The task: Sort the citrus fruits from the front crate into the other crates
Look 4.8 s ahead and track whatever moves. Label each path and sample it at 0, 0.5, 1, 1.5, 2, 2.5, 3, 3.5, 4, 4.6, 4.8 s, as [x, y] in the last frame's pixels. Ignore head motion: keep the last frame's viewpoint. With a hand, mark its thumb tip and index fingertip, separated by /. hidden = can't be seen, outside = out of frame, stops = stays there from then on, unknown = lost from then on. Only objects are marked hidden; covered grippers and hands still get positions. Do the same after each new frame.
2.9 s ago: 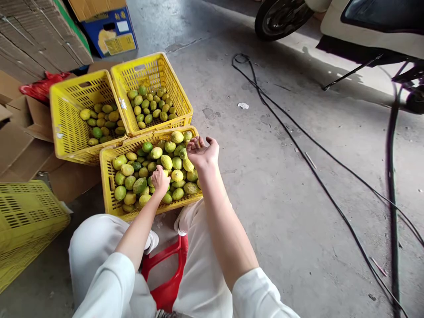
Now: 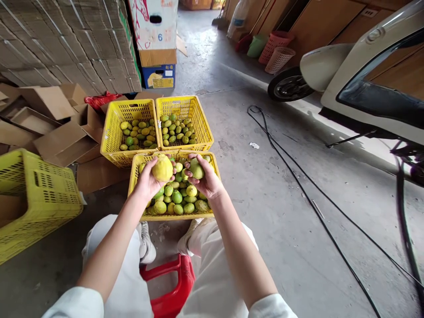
green lemon: [197, 169] [199, 167] [187, 161] [192, 166] [191, 169] [191, 160] [187, 162] [184, 165] [191, 159] [190, 157] [194, 160]
left hand: [160, 156]/[165, 155] [160, 158]/[160, 157] [153, 157]/[155, 151] [157, 154]/[161, 158] [162, 156]/[161, 157] [153, 154]/[155, 154] [155, 156]/[159, 154] [166, 159]/[162, 160] [157, 156]/[156, 153] stops
right hand: [193, 155]/[191, 157] [194, 153]/[193, 156] [190, 156]/[185, 148] [192, 153]/[189, 154] [183, 153]/[185, 157] [191, 153]/[189, 148] [191, 154]/[187, 150] [180, 159]/[183, 153] [191, 152]/[189, 148] [195, 156]/[194, 143] [194, 151]/[192, 148]

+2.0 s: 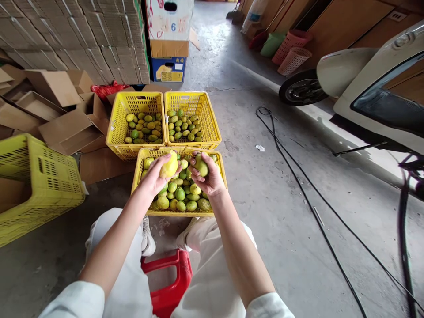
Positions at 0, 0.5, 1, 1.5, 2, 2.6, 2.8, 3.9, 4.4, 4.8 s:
green lemon: [201, 167] [202, 158] [197, 159] [195, 162] [202, 156] [200, 155] [206, 157] [208, 162] stops
left hand: [173, 151]/[171, 152] [164, 149]/[165, 149] [165, 151]/[169, 149] [177, 154]/[173, 156] [168, 150]/[167, 148] [169, 153]/[168, 146] [167, 145]/[169, 147] [172, 146]/[173, 153] [171, 145]/[172, 152] [163, 147]/[169, 147]
right hand: [195, 150]/[196, 154] [202, 151]/[201, 145] [203, 151]/[198, 147] [192, 156]/[195, 150] [203, 149]/[201, 145] [206, 154]/[206, 140] [206, 148]/[204, 145] [205, 146]/[206, 152] [205, 150]/[207, 152] [206, 147]/[205, 151]

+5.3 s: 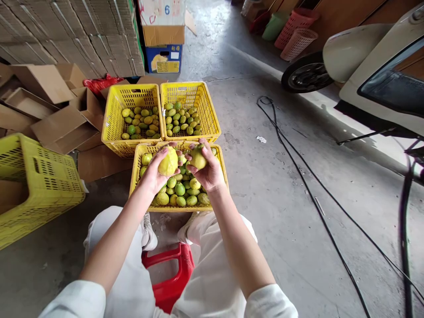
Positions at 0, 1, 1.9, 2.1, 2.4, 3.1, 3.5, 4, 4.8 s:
large yellow lemon: [168, 162] [168, 159] [170, 166] [169, 165] [170, 166] [169, 162] [161, 166] [159, 164] [155, 168]
green lemon: [199, 158] [191, 157] [198, 164] [197, 164] [193, 164] [192, 160] [194, 167] [193, 159] [194, 159]
left hand: [168, 144]/[171, 144] [159, 149]/[165, 146] [169, 153]/[171, 155] [168, 153]/[168, 155] [170, 156]/[167, 155] [165, 152]/[164, 152] [159, 152]/[164, 152] [150, 146]/[157, 147] [151, 153]/[155, 153]
right hand: [197, 145]/[198, 142] [194, 145]/[187, 145] [194, 146]/[193, 155] [194, 146]/[193, 156] [191, 150]/[190, 153] [191, 146]/[191, 150] [186, 148]/[190, 159] [189, 150]/[191, 148] [196, 153]/[193, 149]

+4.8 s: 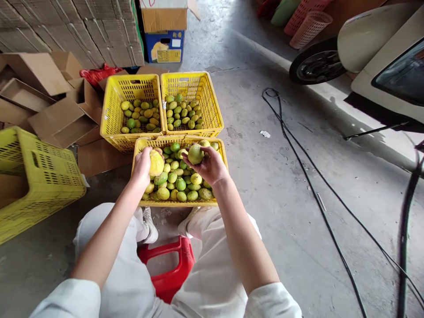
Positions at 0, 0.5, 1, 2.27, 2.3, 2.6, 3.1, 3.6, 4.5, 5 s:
large yellow lemon: [155, 163] [155, 164] [146, 160] [157, 159] [158, 158] [163, 155] [155, 150] [161, 159] [151, 157] [153, 158]
green lemon: [195, 154] [200, 157] [201, 156] [191, 153] [191, 152] [194, 155] [190, 155] [194, 158] [193, 149] [185, 157]
left hand: [151, 147]/[155, 148] [151, 149]/[153, 148] [141, 142]/[148, 144] [154, 146]/[157, 146] [152, 147]/[157, 145] [165, 147]/[163, 146] [147, 143]/[155, 137] [159, 146]/[165, 146] [143, 145]/[152, 143] [154, 143]/[154, 147]
right hand: [197, 147]/[195, 143] [192, 145]/[196, 145] [195, 145]/[199, 145] [195, 146]/[193, 141] [195, 148]/[193, 140] [189, 145]/[191, 146] [189, 150]/[192, 146] [186, 148]/[190, 147] [197, 144]/[196, 140] [181, 150]/[183, 150]

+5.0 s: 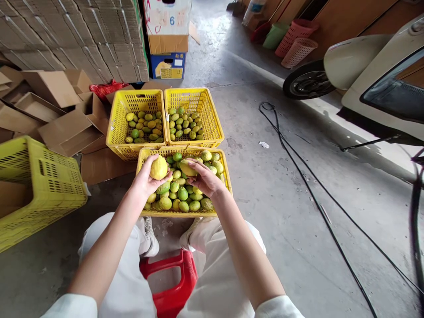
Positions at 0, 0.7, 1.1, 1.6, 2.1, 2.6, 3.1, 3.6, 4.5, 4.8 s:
large yellow lemon: [158, 168] [159, 166] [152, 159] [167, 169] [164, 166] [155, 172] [153, 173] [145, 152] hidden hidden
left hand: [159, 154]/[159, 157] [161, 155]/[156, 154] [144, 150]/[152, 146] [170, 157]/[167, 156] [164, 154]/[161, 154] [153, 159]/[152, 161] [149, 162]/[149, 162] [136, 150]/[139, 144] [152, 139]/[146, 132] [175, 168]/[166, 166]
right hand: [185, 161]/[187, 161] [183, 164]/[186, 161] [197, 153]/[192, 151] [183, 163]/[188, 158] [192, 156]/[194, 150] [189, 165]/[186, 162] [220, 142]/[201, 130] [229, 145]/[213, 135] [246, 149]/[229, 136] [257, 153]/[241, 139]

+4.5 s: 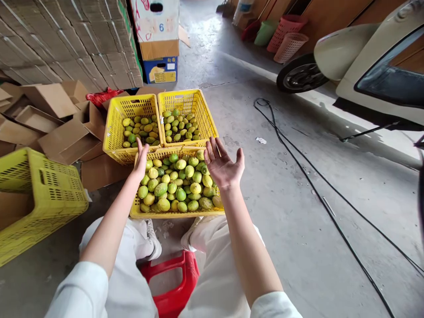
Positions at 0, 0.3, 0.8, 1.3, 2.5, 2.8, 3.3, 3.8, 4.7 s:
large pale yellow-green lemon: hidden hidden hidden [166, 159] [197, 157] [197, 160] [191, 157] [192, 155] [190, 160]
left hand: [146, 143]/[140, 137] [172, 170]/[163, 169] [179, 179]/[167, 177] [168, 155]/[166, 155] [166, 145]/[169, 156] [160, 147]/[165, 151] [163, 153]/[167, 151] [170, 159]/[163, 141] [162, 151]/[161, 157]
right hand: [236, 148]/[219, 136] [247, 151]/[231, 138] [255, 152]/[242, 139] [205, 146]/[201, 145] [201, 151]/[196, 145] [198, 147]/[192, 147] [196, 150]/[192, 148] [196, 148]/[192, 146] [190, 152]/[191, 153]

